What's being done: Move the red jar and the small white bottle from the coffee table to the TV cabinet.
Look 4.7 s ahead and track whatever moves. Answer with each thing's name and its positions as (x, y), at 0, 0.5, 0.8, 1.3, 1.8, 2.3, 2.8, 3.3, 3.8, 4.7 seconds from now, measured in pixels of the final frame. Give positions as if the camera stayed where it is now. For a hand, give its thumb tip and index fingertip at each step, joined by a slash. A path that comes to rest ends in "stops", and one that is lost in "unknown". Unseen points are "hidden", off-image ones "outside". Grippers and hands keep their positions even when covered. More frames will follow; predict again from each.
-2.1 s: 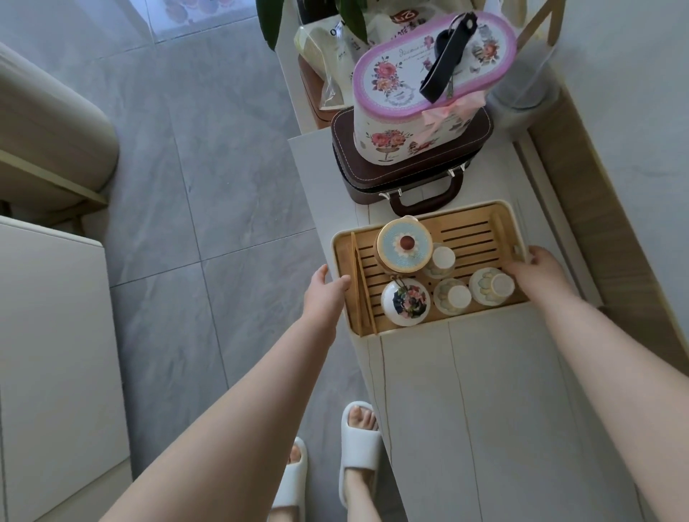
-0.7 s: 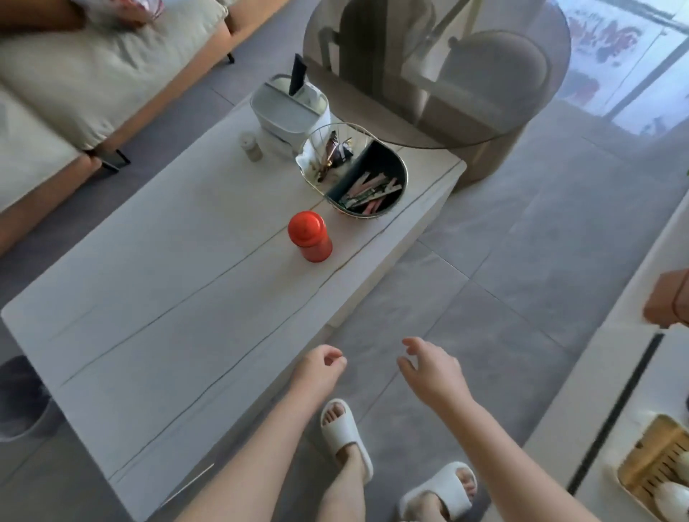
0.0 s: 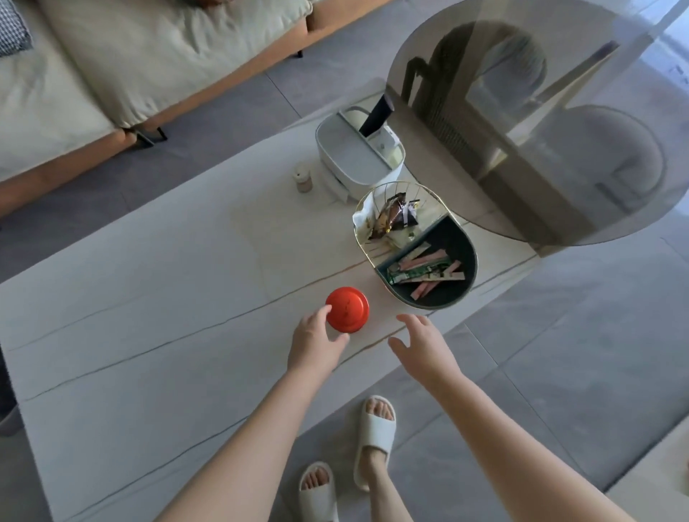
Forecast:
red jar: (347, 309) (347, 313) (341, 311) (338, 268) (335, 271) (333, 267) (384, 329) outside outside outside
small white bottle: (303, 179) (303, 179) (303, 179) (303, 179) (303, 172) (305, 208) (342, 282) (478, 462) outside outside
left hand: (345, 332)/(327, 305) (348, 304)/(332, 288) (330, 290)/(332, 281) (311, 214)/(309, 208) (307, 181)/(298, 157) (311, 212)/(304, 193) (350, 292)/(344, 266) (484, 494)/(489, 456) outside outside
right hand: (390, 335)/(397, 309) (343, 320)/(359, 279) (329, 323)/(340, 274) (312, 270)/(331, 234) (309, 269)/(326, 232) (313, 270)/(329, 232) (371, 333)/(414, 301) outside outside outside

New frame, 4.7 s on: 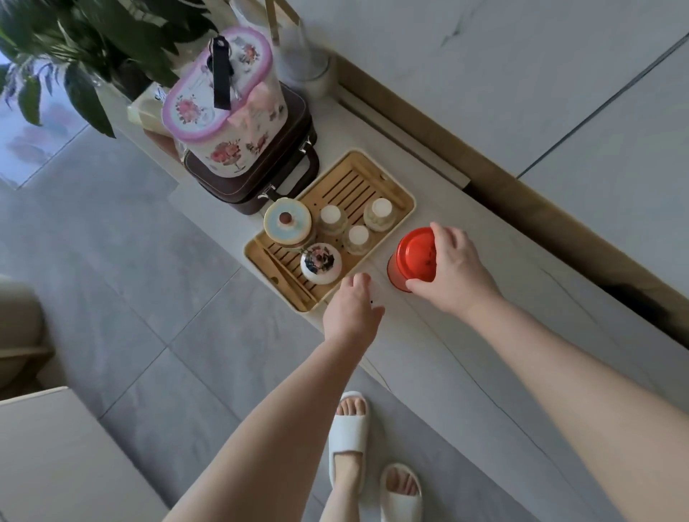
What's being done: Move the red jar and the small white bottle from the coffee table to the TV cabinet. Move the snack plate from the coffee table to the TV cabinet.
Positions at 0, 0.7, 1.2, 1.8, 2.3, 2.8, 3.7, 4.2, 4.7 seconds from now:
left hand: (381, 304)/(365, 276) (379, 309)/(358, 271) (322, 460)/(318, 439) outside outside outside outside outside outside
right hand: (405, 280)/(432, 218) (408, 290)/(435, 232) (381, 442)/(380, 398) outside outside outside outside outside outside

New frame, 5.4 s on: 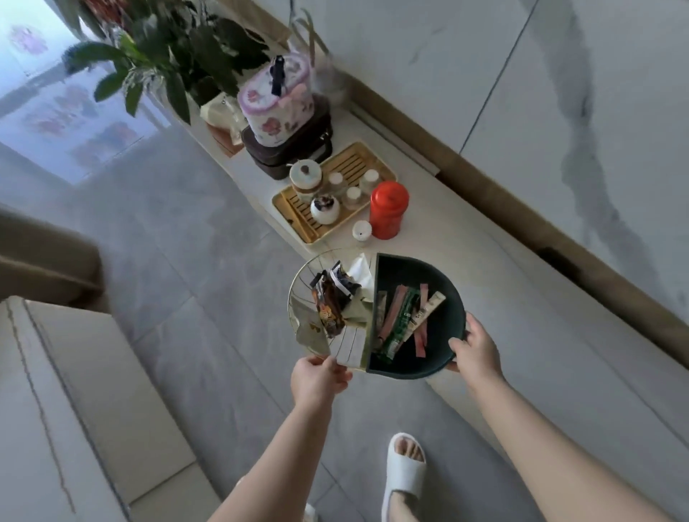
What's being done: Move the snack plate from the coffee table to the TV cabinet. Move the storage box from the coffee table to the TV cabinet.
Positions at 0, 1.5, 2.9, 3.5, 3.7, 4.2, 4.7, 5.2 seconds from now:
green and gold wire snack plate: (377, 314) (450, 261) stops
left hand: (330, 358)/(337, 365) (440, 307)/(424, 305) outside outside outside outside outside outside
right hand: (452, 341)/(458, 312) (486, 324)/(499, 311) outside outside outside outside outside outside

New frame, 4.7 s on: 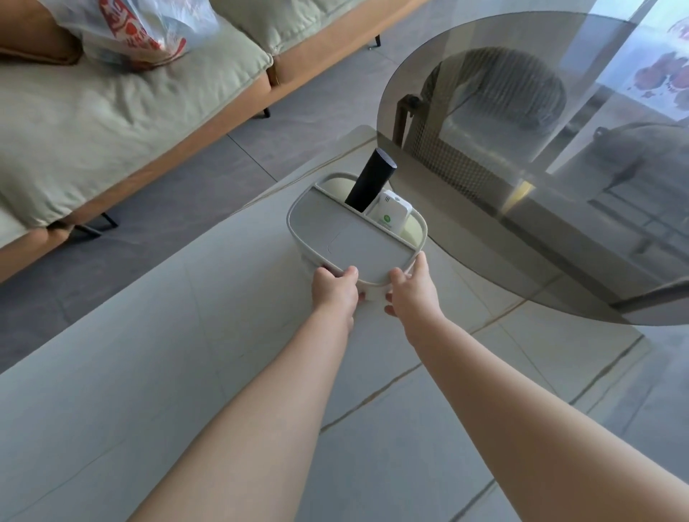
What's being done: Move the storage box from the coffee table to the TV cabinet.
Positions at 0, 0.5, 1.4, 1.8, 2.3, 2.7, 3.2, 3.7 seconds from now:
gray and white storage box: (357, 231) (394, 313) hidden hidden hidden hidden hidden hidden
left hand: (353, 270)/(349, 270) (381, 365)/(365, 351) unknown
right hand: (395, 272)/(396, 262) (438, 381)/(474, 352) unknown

